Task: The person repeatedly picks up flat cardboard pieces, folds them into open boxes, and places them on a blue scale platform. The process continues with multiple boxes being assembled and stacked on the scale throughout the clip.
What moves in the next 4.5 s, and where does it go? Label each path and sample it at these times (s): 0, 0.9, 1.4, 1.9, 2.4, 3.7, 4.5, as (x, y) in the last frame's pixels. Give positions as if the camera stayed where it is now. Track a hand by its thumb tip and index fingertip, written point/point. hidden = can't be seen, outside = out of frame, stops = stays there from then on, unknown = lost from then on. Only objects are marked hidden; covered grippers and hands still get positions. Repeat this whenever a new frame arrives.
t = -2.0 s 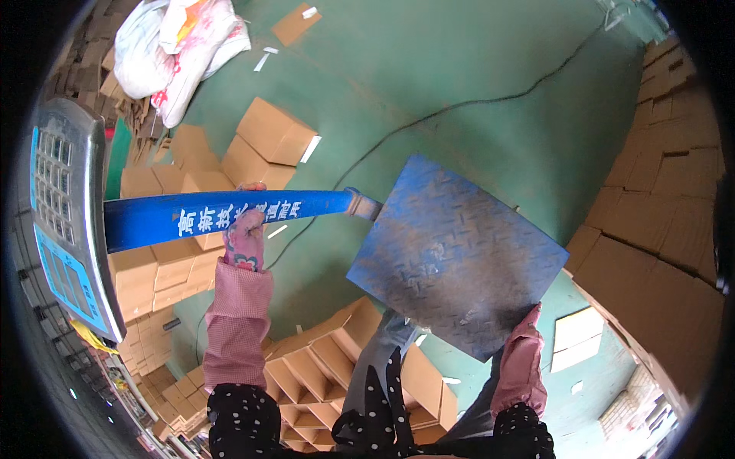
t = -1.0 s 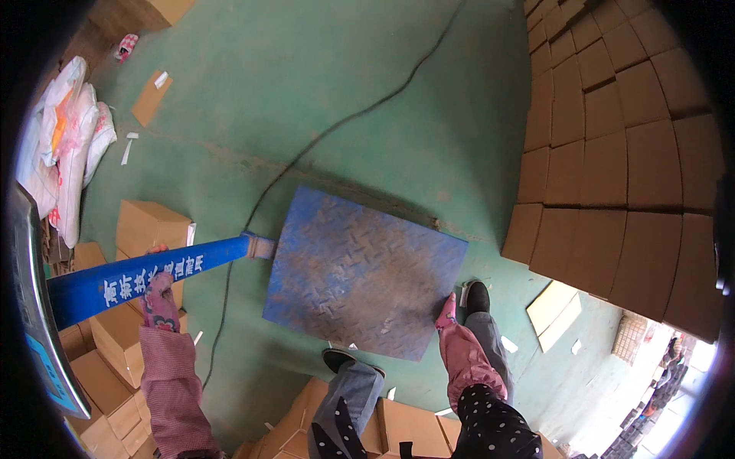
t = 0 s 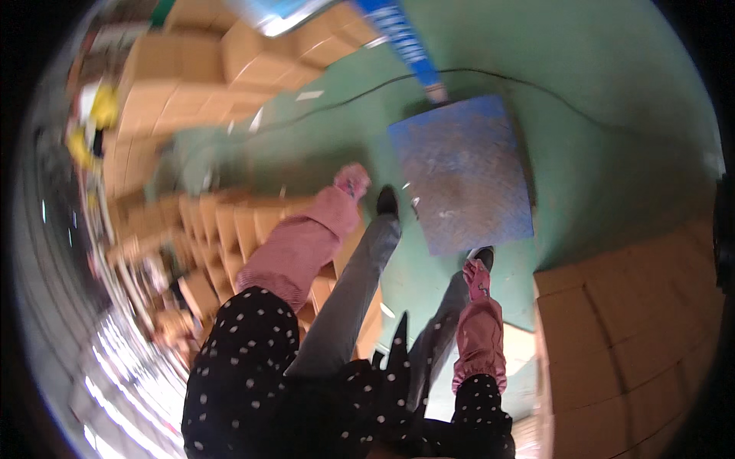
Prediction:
open cardboard box: hidden (376, 212) (373, 213) (416, 215) (391, 219) (487, 197) (487, 197)
left hand: (355, 161)/(356, 162) (424, 353)/(426, 348) (413, 303)/(415, 295) (383, 277)/(370, 266) (354, 248)/(349, 250) (433, 274)/(432, 272) (418, 303)/(418, 311)
right hand: (479, 260)/(470, 261) (436, 220)/(441, 223) (386, 174)/(386, 166) (456, 190)/(465, 190) (433, 198)/(444, 198) (487, 261)/(491, 264) (473, 292)/(472, 297)

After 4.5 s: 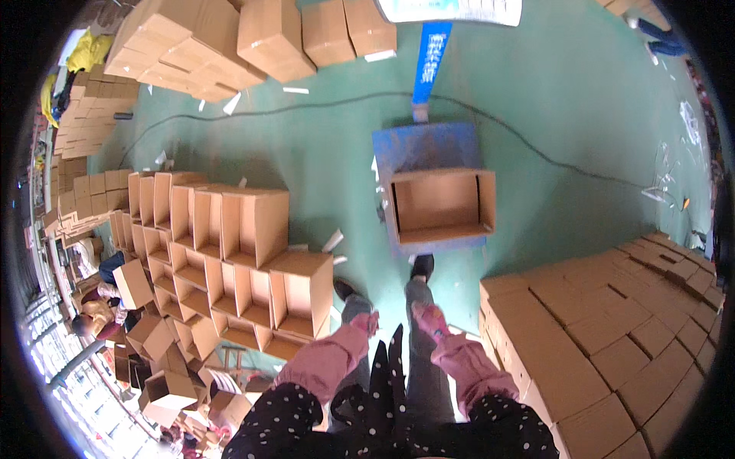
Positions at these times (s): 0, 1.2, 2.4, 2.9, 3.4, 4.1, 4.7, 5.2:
open cardboard box: (442, 207) (457, 218) (227, 148) (206, 142) stops
open cardboard box: (255, 226) (255, 226) (255, 226) (255, 226) (297, 253) (303, 222) (324, 200) (432, 203)
left hand: (374, 317)/(375, 325) (405, 251)/(405, 246) (242, 203)/(250, 202) (250, 245)/(252, 243) (311, 301)/(293, 309) (300, 284)/(306, 284) (287, 256)/(286, 265) (384, 227)/(372, 232)
right hand: (430, 301)/(430, 305) (478, 255)/(476, 259) (269, 137)/(273, 144) (316, 224)/(326, 216) (361, 223)/(360, 215) (356, 200)/(364, 198) (401, 213)/(410, 214) (490, 229)/(498, 232)

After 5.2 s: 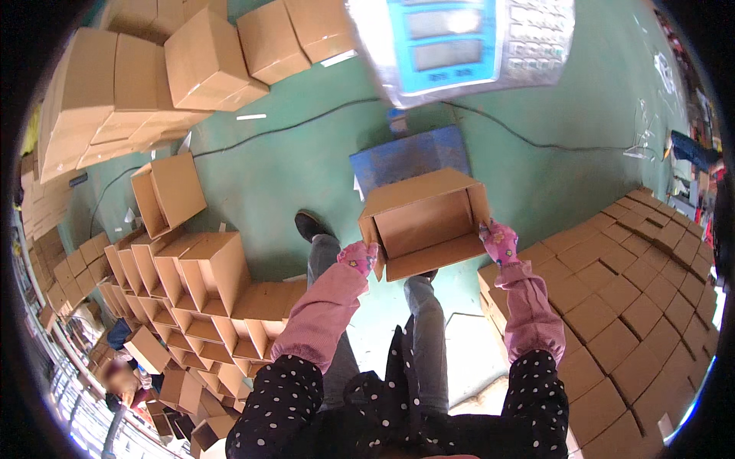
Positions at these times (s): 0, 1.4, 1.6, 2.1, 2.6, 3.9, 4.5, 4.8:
open cardboard box: (425, 224) (439, 232) (444, 227) (340, 221) (214, 194) (193, 198) stops
open cardboard box: (212, 270) (212, 270) (212, 270) (212, 270) (212, 270) (272, 261) (419, 220) (432, 217)
left hand: (378, 247)/(367, 252) (399, 274)/(405, 256) (408, 263)/(406, 256) (364, 255)/(364, 262) (279, 205)/(284, 204) (269, 304)/(268, 311) (372, 239)/(363, 241) (371, 235)/(367, 241)
right hand: (482, 226)/(490, 227) (475, 237)/(490, 226) (485, 232)/(495, 222) (415, 168)/(430, 164) (258, 110)/(260, 103) (343, 246)/(344, 244) (481, 218)/(487, 214) (478, 233)/(483, 235)

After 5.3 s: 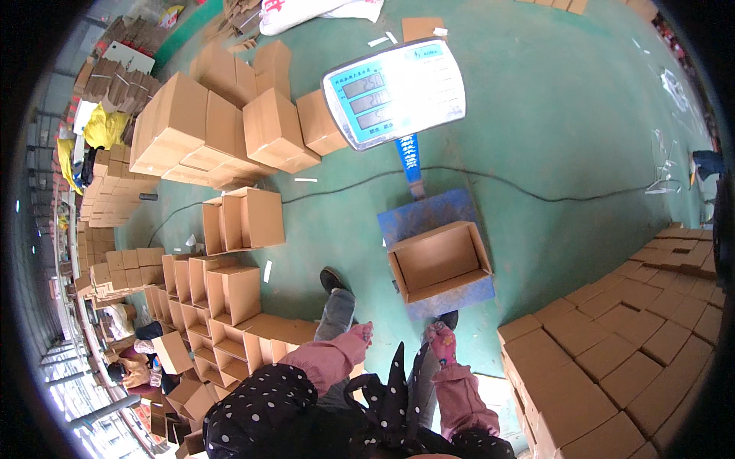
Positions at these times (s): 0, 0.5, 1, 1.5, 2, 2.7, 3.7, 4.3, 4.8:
open cardboard box: (440, 262) (447, 274) (405, 264) (311, 224) (283, 218) stops
open cardboard box: (233, 293) (233, 293) (233, 293) (233, 293) (240, 301) (308, 309) (413, 287) (443, 273) (443, 273)
left hand: (367, 337)/(365, 329) (412, 320)/(423, 301) (421, 317)/(420, 320) (366, 257)/(371, 261) (279, 300)/(285, 303) (337, 345)/(342, 346) (372, 314)/(364, 319) (389, 314)/(386, 328) (386, 336)/(382, 352)
right hand: (431, 328)/(432, 329) (498, 281)/(510, 272) (471, 227)/(477, 222) (352, 166)/(357, 159) (413, 270)/(414, 269) (359, 293)/(364, 274) (477, 299)/(483, 293) (489, 312)/(490, 318) (435, 339)/(433, 339)

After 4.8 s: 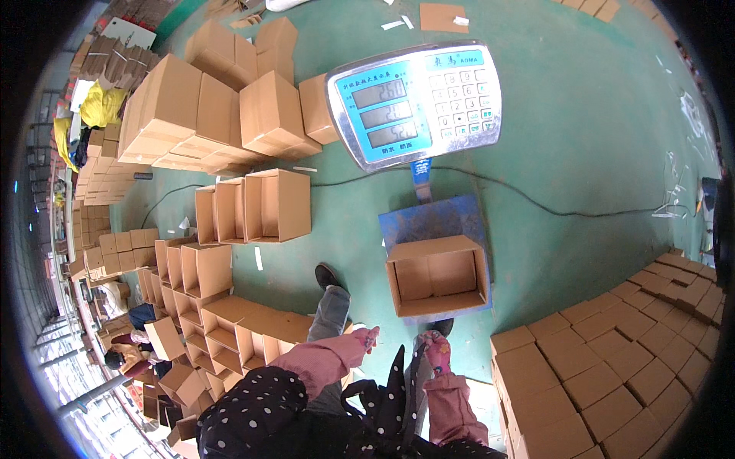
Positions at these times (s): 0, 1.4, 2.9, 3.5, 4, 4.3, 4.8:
open cardboard box: (438, 277) (380, 214) (313, 190) stops
open cardboard box: (207, 267) (207, 267) (239, 271) (244, 270) (204, 292) (264, 274) (415, 267)
left hand: (377, 329)/(372, 345) (424, 263)/(426, 268) (284, 302)/(295, 301) (273, 310)/(282, 317) (210, 325)/(216, 331) (236, 288)/(234, 288) (366, 271)/(353, 276)
right hand: (425, 339)/(423, 338) (410, 161)/(413, 154) (271, 236)/(275, 225) (260, 237)/(264, 233) (219, 284)/(227, 285) (312, 320)/(319, 315) (473, 283)/(478, 285)

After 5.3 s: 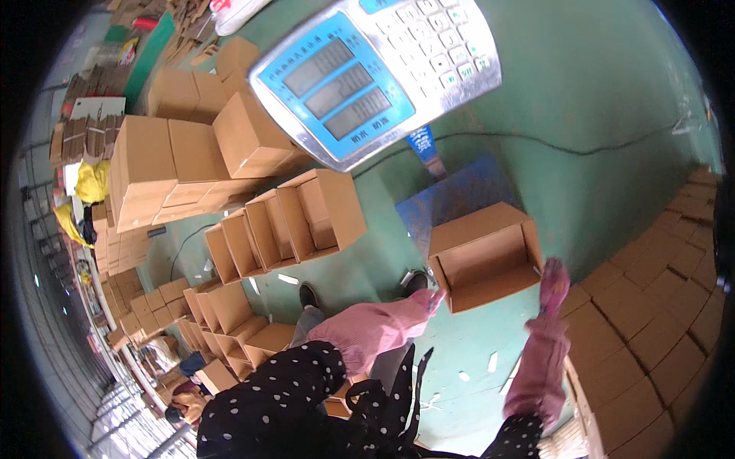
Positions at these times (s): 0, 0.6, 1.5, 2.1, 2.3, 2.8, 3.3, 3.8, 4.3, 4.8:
open cardboard box: (485, 257) (485, 257) (497, 277) (245, 318) (211, 307) (240, 266) (265, 267) (233, 262) stops
open cardboard box: (227, 308) (227, 308) (227, 308) (227, 308) (227, 308) (227, 308) (227, 308) (227, 308) (254, 318) (261, 317)
left hand: (432, 297)/(434, 304) (388, 327)/(386, 330) (437, 311)/(431, 306) (290, 354)/(296, 362) (262, 339)/(271, 343) (274, 289)/(285, 296) (308, 289)/(314, 295) (309, 301)/(315, 296) (305, 350)/(305, 351) (281, 347)/(283, 350)
right hand: (549, 265)/(546, 262) (437, 343)/(433, 341) (562, 274)/(566, 272) (291, 281)/(302, 276) (217, 252)/(221, 243) (253, 212)/(256, 202) (291, 211)/(295, 201) (251, 237)/(247, 228) (299, 282)/(302, 277) (306, 301)/(309, 294)

